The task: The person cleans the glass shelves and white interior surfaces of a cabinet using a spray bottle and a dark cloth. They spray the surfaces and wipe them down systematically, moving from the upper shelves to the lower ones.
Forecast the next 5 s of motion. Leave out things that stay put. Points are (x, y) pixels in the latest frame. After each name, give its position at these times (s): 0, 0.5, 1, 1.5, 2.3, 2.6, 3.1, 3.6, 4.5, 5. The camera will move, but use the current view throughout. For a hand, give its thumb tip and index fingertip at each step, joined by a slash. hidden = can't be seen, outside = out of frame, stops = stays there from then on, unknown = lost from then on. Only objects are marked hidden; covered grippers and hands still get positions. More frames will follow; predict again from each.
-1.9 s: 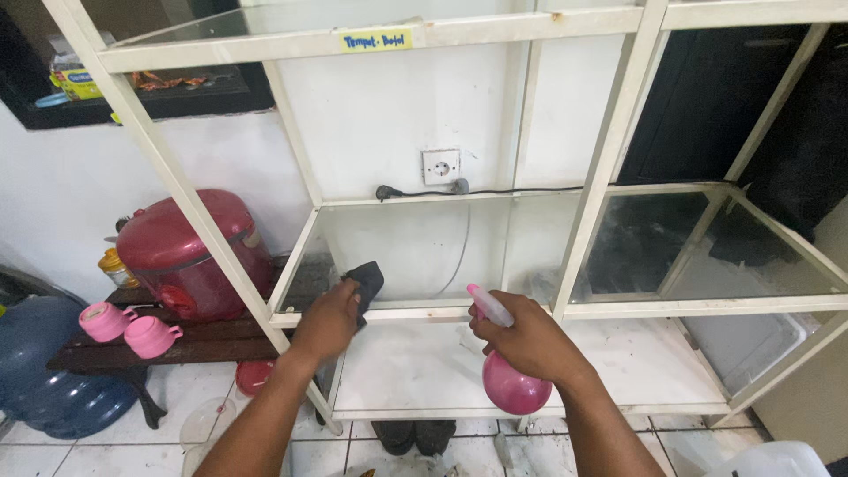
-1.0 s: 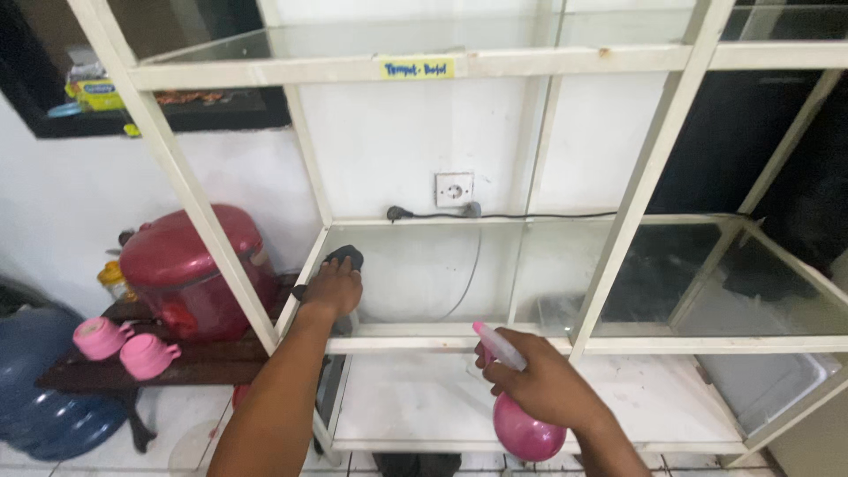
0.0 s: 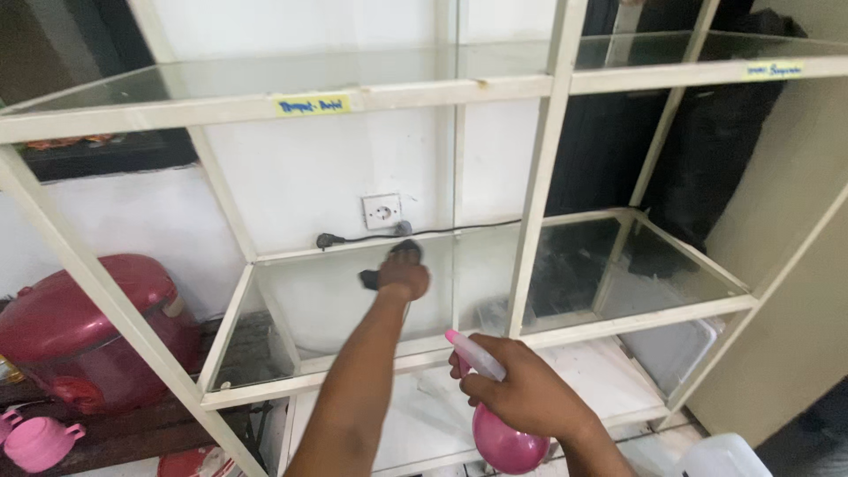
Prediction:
dark cleaning cloth: (398, 260) (384, 283) (307, 296) (309, 316) (281, 286) (282, 276) (415, 256) (307, 265) (466, 300) (317, 270)
pink spray bottle: (505, 417) (502, 419) (522, 416) (468, 406) (484, 411) (510, 414) (526, 412) (531, 409) (537, 417) (524, 414)
left hand: (423, 268)/(411, 252) (388, 299)/(398, 282) (322, 309)/(316, 291) (327, 336)/(318, 311) (300, 291)/(291, 278) (306, 277)/(294, 268) (436, 264)/(429, 256) (322, 272)/(318, 265) (472, 327)/(486, 314) (332, 276)/(328, 262)
right hand: (467, 381)/(457, 377) (468, 385)/(454, 383) (486, 373)/(486, 381) (437, 359)/(439, 360) (450, 365)/(451, 374) (476, 373)/(477, 379) (491, 373)/(487, 377) (496, 371)/(488, 375) (504, 375)/(490, 377) (491, 377)/(477, 376)

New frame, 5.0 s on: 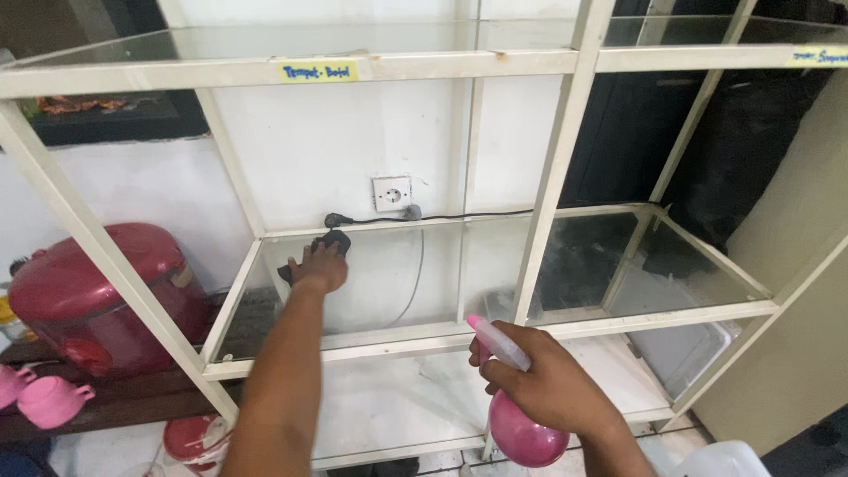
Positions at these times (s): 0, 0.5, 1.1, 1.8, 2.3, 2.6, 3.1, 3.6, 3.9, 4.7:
dark cleaning cloth: (323, 249) (450, 302) (304, 282) (269, 286) (304, 298) (248, 295) (247, 296) (406, 286) (421, 299) (419, 300)
pink spray bottle: (522, 407) (503, 407) (485, 404) (485, 392) (480, 399) (487, 408) (471, 424) (505, 406) (518, 401) (510, 404)
left hand: (337, 256)/(335, 242) (461, 324)/(471, 304) (321, 300)/(317, 273) (288, 300)/(285, 287) (305, 325)/(316, 302) (261, 307)/(250, 292) (260, 308)/(251, 292) (422, 304)/(425, 282) (420, 321)/(445, 293) (429, 323)/(430, 309)
right hand: (490, 367)/(476, 365) (470, 368)/(456, 362) (449, 364)/(451, 372) (452, 350)/(455, 355) (446, 357)/(445, 364) (448, 369)/(446, 372) (440, 384)/(446, 396) (462, 359)/(463, 363) (484, 355)/(472, 359) (475, 364)/(471, 364)

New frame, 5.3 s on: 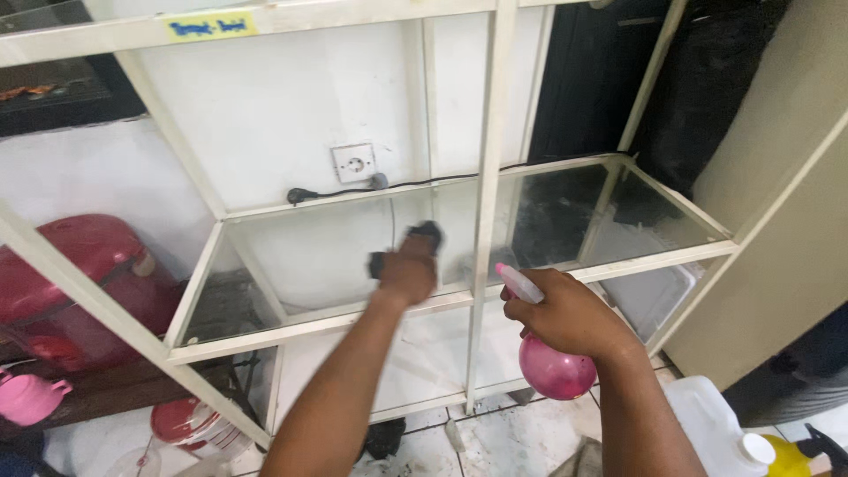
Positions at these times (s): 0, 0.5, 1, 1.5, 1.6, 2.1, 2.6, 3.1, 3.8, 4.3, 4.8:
dark cleaning cloth: (413, 244) (369, 293) (478, 303) (470, 215) (468, 250) (514, 260) (519, 257) (525, 242) (525, 259) (510, 263) (507, 262)
pink spray bottle: (551, 346) (530, 385) (552, 409) (568, 395) (573, 394) (592, 361) (647, 367) (642, 360) (671, 359) (668, 351) (667, 336)
left hand: (434, 260)/(428, 250) (401, 329)/(378, 289) (467, 327)/(513, 314) (464, 251)/(492, 220) (468, 289)/(504, 261) (537, 283)/(541, 247) (554, 271)/(541, 249) (556, 255)/(545, 235) (555, 277)/(530, 256) (535, 290)/(517, 258) (528, 293)/(528, 258)
right hand: (510, 309)/(511, 312) (506, 349)/(500, 346) (530, 370)/(523, 364) (547, 358)/(537, 354) (551, 356)/(543, 352) (557, 311)/(559, 315) (609, 325)/(604, 328) (608, 322)/(602, 317) (632, 312)/(627, 319) (639, 299)/(641, 310) (647, 293)/(644, 300)

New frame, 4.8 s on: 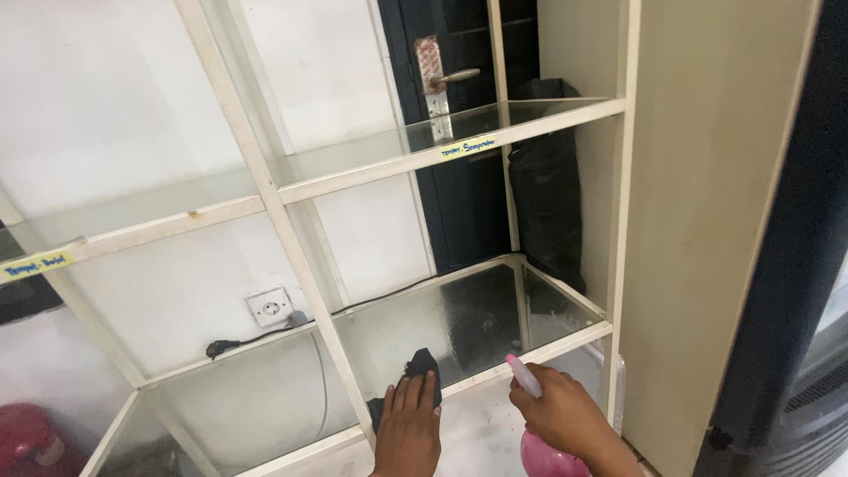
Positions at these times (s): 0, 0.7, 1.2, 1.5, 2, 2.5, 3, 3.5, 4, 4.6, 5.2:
dark cleaning cloth: (411, 380) (444, 335) (428, 323) (447, 326) (440, 294) (457, 295) (335, 336) (411, 305) (366, 342) (398, 337) (418, 343)
pink spray bottle: (549, 436) (556, 441) (558, 439) (551, 433) (590, 437) (591, 440) (587, 448) (579, 452) (573, 448) (517, 426) (560, 384)
left hand: (437, 410)/(430, 373) (481, 325)/(478, 310) (461, 308)/(454, 317) (484, 317)/(476, 311) (470, 281)/(449, 280) (488, 287)/(476, 285) (371, 300)/(338, 319) (460, 290)/(436, 296) (416, 309)/(377, 322) (442, 327)/(417, 321) (452, 340)/(439, 327)
right hand: (520, 393)/(523, 400) (525, 400)/(521, 401) (527, 395)/(528, 397) (521, 396)/(515, 395) (567, 416)/(562, 413) (556, 405)/(550, 405) (554, 412)/(543, 413) (537, 413)/(533, 416) (537, 407)/(531, 411) (489, 386)/(489, 393) (517, 343)/(519, 353)

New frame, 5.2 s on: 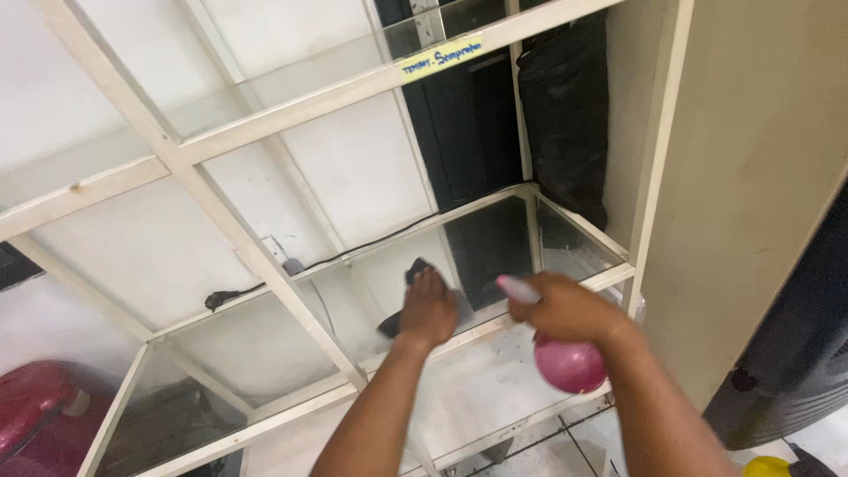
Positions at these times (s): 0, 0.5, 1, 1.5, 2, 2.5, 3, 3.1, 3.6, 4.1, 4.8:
dark cleaning cloth: (413, 291) (395, 313) (497, 271) (450, 296) (408, 310) (467, 298) (409, 295) (411, 292) (377, 316) (530, 231) (525, 214)
pink spray bottle: (562, 343) (636, 326) (606, 322) (588, 365) (513, 383) (552, 379) (526, 383) (530, 387) (546, 393) (659, 427) (643, 414)
left hand: (449, 288)/(436, 273) (428, 318)/(411, 300) (531, 286)/(525, 263) (495, 293)/(492, 276) (437, 329)/(427, 303) (510, 298)/(493, 274) (453, 289)/(427, 273) (456, 286)/(430, 271) (424, 289)/(384, 289) (573, 221)/(544, 215) (550, 222)/(547, 210)
right hand: (514, 300)/(519, 308) (570, 295)/(581, 307) (553, 290)/(555, 293) (533, 331)/(529, 331) (486, 375)/(477, 338) (528, 375)/(528, 347) (496, 372)/(500, 347) (499, 374)/(505, 352) (512, 380)/(512, 354) (615, 403)/(616, 376) (611, 393)/(608, 372)

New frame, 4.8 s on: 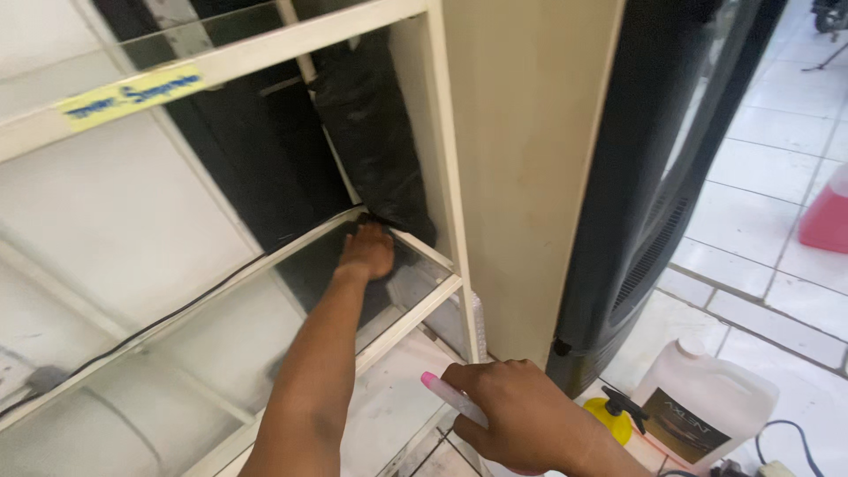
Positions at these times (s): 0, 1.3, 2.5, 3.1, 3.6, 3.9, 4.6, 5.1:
dark cleaning cloth: (360, 238) (342, 258) (229, 446) (374, 310) (252, 443) outside (35, 462) outside
pink spray bottle: (490, 432) (523, 461) outside outside outside outside outside outside
left hand: (386, 243)/(382, 230) (351, 251)/(334, 240) (270, 465)/(228, 427) (416, 323)/(380, 293) outside/(276, 444) outside outside/(68, 475) outside
right hand: (459, 422)/(454, 398) (473, 420)/(483, 397) outside/(424, 459) (422, 469)/(418, 453) outside outside outside outside

